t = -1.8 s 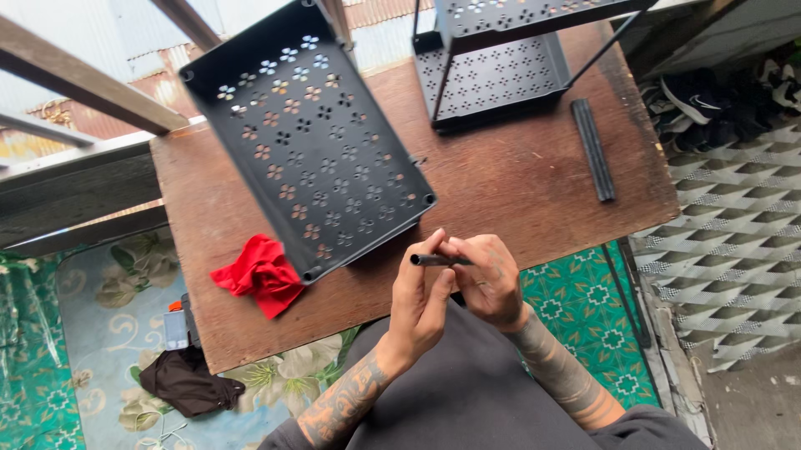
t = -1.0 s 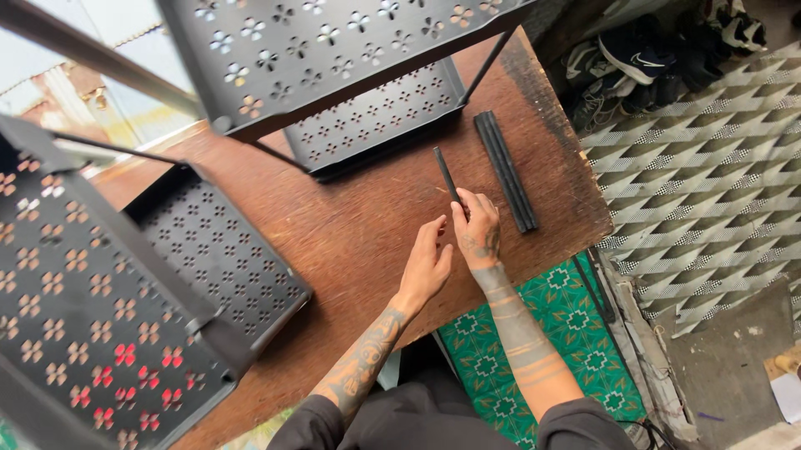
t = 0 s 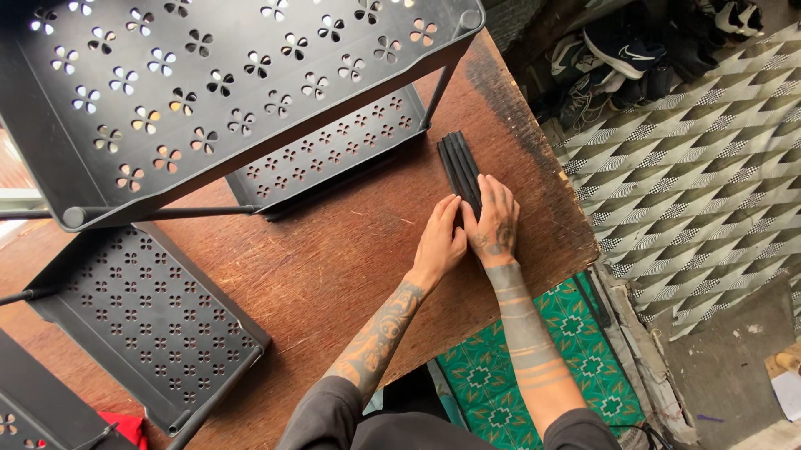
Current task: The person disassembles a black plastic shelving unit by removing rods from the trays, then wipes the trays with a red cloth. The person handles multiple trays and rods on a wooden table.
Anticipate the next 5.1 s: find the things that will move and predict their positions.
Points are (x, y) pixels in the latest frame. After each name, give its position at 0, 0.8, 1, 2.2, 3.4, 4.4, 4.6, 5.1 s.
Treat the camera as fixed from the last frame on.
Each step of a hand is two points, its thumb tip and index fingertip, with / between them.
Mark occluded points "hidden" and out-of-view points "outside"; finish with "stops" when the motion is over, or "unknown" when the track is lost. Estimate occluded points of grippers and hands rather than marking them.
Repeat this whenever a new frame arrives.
black perforated plastic tray: (30, 406) (30, 406) (30, 406) (30, 406) outside outside outside outside
black rod: (215, 399) (215, 399) (215, 399) hidden (229, 395) (254, 349) (264, 342) (269, 309)
left hand: (457, 227)/(458, 197) (461, 229)/(456, 195) (450, 238)/(443, 203) outside outside outside outside outside
right hand: (465, 202)/(483, 174) (463, 202)/(476, 172) (461, 203)/(475, 174) outside (215, 415)/(204, 402) (225, 376)/(218, 369) (222, 368)/(215, 363) (227, 349)/(222, 347)

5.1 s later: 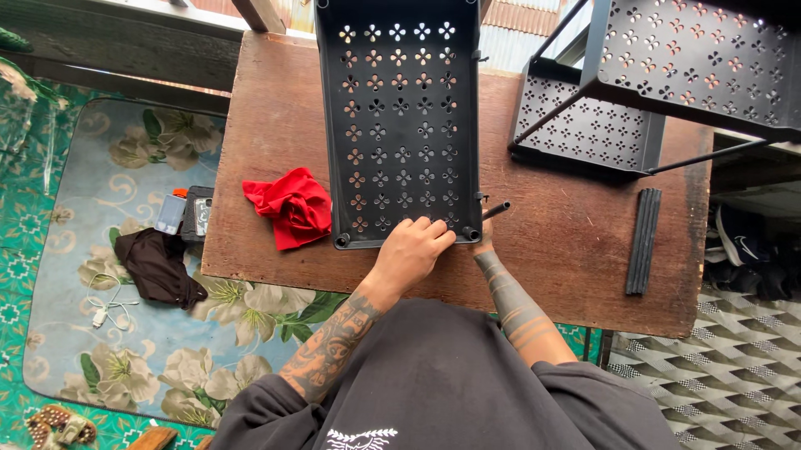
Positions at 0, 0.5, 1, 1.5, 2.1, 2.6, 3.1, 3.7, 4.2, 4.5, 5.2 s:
black perforated plastic tray: (400, 122) (400, 126) (400, 123) (400, 123) (403, 126) (408, 133) (478, 141) (492, 150) (490, 156) (490, 159) (484, 163)
black rod: (493, 211) (487, 230) (484, 218) (489, 231) (500, 245) (531, 214) (600, 236) (633, 232) (638, 231) (639, 230) (636, 249)
left hand: (438, 244)/(446, 241) (438, 246)/(445, 243) (436, 250)/(444, 246) (438, 246)/(444, 243) (439, 245)/(443, 242) (450, 249)/(464, 241) (499, 262)/(521, 249) (508, 274)/(530, 256) stops
right hand: (448, 212)/(445, 208) (450, 229)/(447, 226) (448, 225)/(443, 224) (455, 231)/(449, 230) (471, 235)/(466, 233) (523, 243)/(518, 243) (597, 261)/(601, 261) (632, 257)/(644, 255) (650, 256)/(659, 253) (647, 252)/(656, 253) (595, 237)/(599, 236)

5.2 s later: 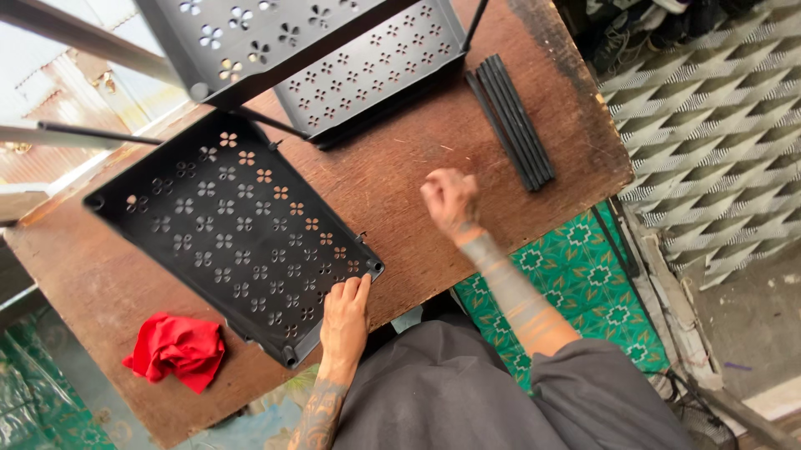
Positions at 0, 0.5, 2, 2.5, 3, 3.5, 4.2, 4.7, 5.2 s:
black perforated plastic tray: (238, 235) (281, 236) (245, 321) (334, 295) (430, 244) (443, 205) (444, 197) (449, 194) (449, 201)
black rod: hidden hidden outside (157, 369) (327, 312) (408, 257) (420, 251) (424, 246) (418, 276)
left hand: (362, 306)/(367, 274) (368, 308)/(371, 294) outside (164, 373)/(171, 357) (334, 321)/(331, 316) (414, 261)/(405, 261) (427, 256)/(411, 237) (431, 251)/(414, 232) (419, 236)/(427, 230)
right hand: (426, 185)/(430, 179) (357, 239)/(357, 226) (338, 281)/(337, 271) (400, 306)/(402, 297) (498, 262)/(502, 255) (514, 216)/(516, 209) (518, 208)/(521, 199) (522, 207)/(525, 197) (444, 262)/(448, 235)

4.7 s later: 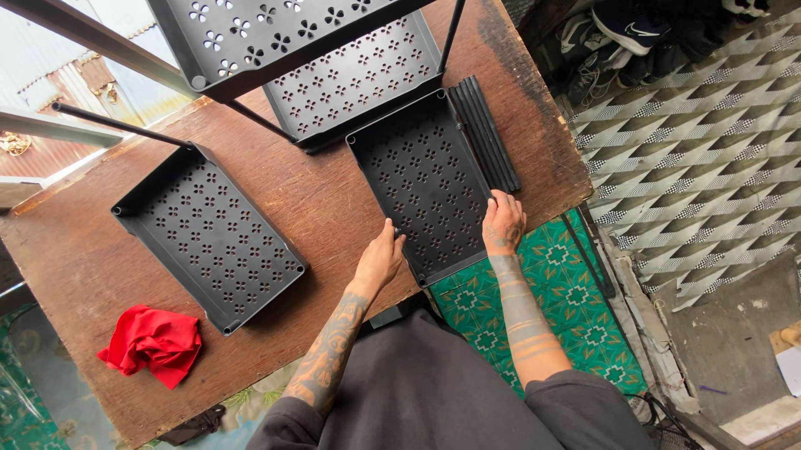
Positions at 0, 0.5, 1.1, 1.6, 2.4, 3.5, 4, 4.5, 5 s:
black perforated plastic tray: (210, 238) (210, 238) (210, 238) (210, 238) (210, 238) (210, 238) (210, 238) (210, 238) (240, 245)
black rod: (397, 234) (384, 249) (340, 217) (413, 151) (477, 122) hidden hidden hidden hidden
left hand: (403, 238)/(388, 221) (385, 209)/(394, 207) (337, 247)/(332, 238) (379, 243)/(361, 220) (393, 227)/(373, 196) (337, 218)/(317, 192) (180, 242)/(143, 222) (192, 190)/(144, 168) (201, 155)/(195, 144)
right hand: (490, 200)/(493, 191) (412, 242)/(417, 217) (356, 240)/(356, 238) (421, 185)/(427, 179) (482, 151)/(489, 146) (372, 168)/(373, 165) (175, 200)/(173, 197) (113, 153)/(111, 109) (101, 100)/(136, 122)

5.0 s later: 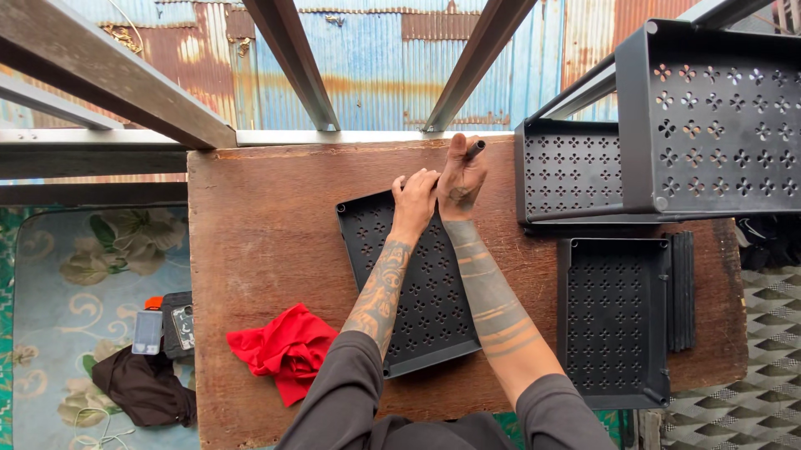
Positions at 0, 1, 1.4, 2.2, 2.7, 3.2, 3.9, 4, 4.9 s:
black rod: (466, 157) (462, 162) (493, 175) (678, 281) (710, 268) (699, 267) hidden hidden hidden
red cloth: (283, 350) (283, 350) (283, 350) (283, 350) (283, 350) (283, 350) (283, 350) (283, 350) (298, 341)
left hand: (436, 188)/(438, 175) (438, 185)/(438, 179) (449, 202)/(447, 191) (676, 301)/(667, 296) (693, 308)/(681, 288) (686, 311)/(670, 289) (572, 331)/(564, 310) (536, 345)/(528, 324) (314, 380)/(291, 350)
right hand: (461, 135)/(459, 160) (447, 143)/(454, 174) (499, 186)/(485, 182) (677, 314)/(691, 299) (708, 296)/(717, 289) (705, 288)/(716, 281) (603, 323)/(607, 318) (555, 331)/(556, 326) (318, 362)/(290, 341)

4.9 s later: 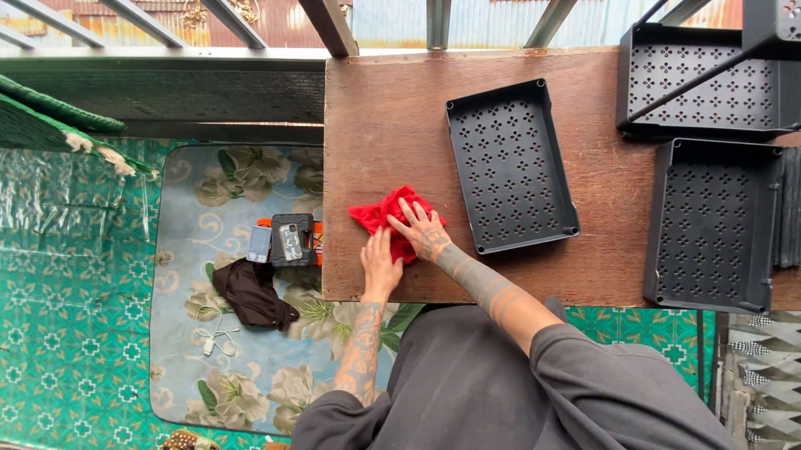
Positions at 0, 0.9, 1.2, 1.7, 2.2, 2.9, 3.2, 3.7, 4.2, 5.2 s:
red cloth: (393, 220) (461, 209) (526, 211) (521, 205) (478, 182) (485, 188) (484, 200) (473, 138) (491, 196) (491, 182)
left hand: (402, 259)/(387, 226) (463, 220)/(459, 191) (540, 230)/(528, 205) (476, 194)/(453, 169) (471, 200)/(462, 177) stops
right hand: (410, 239)/(389, 214) (479, 222)/(474, 200) (532, 215)/(545, 191) (527, 211)/(528, 191) (477, 188)/(470, 166) (491, 204)/(477, 186) (493, 206)/(479, 194) (472, 146)/(467, 124) (497, 203)/(486, 189) (498, 183)/(491, 162)

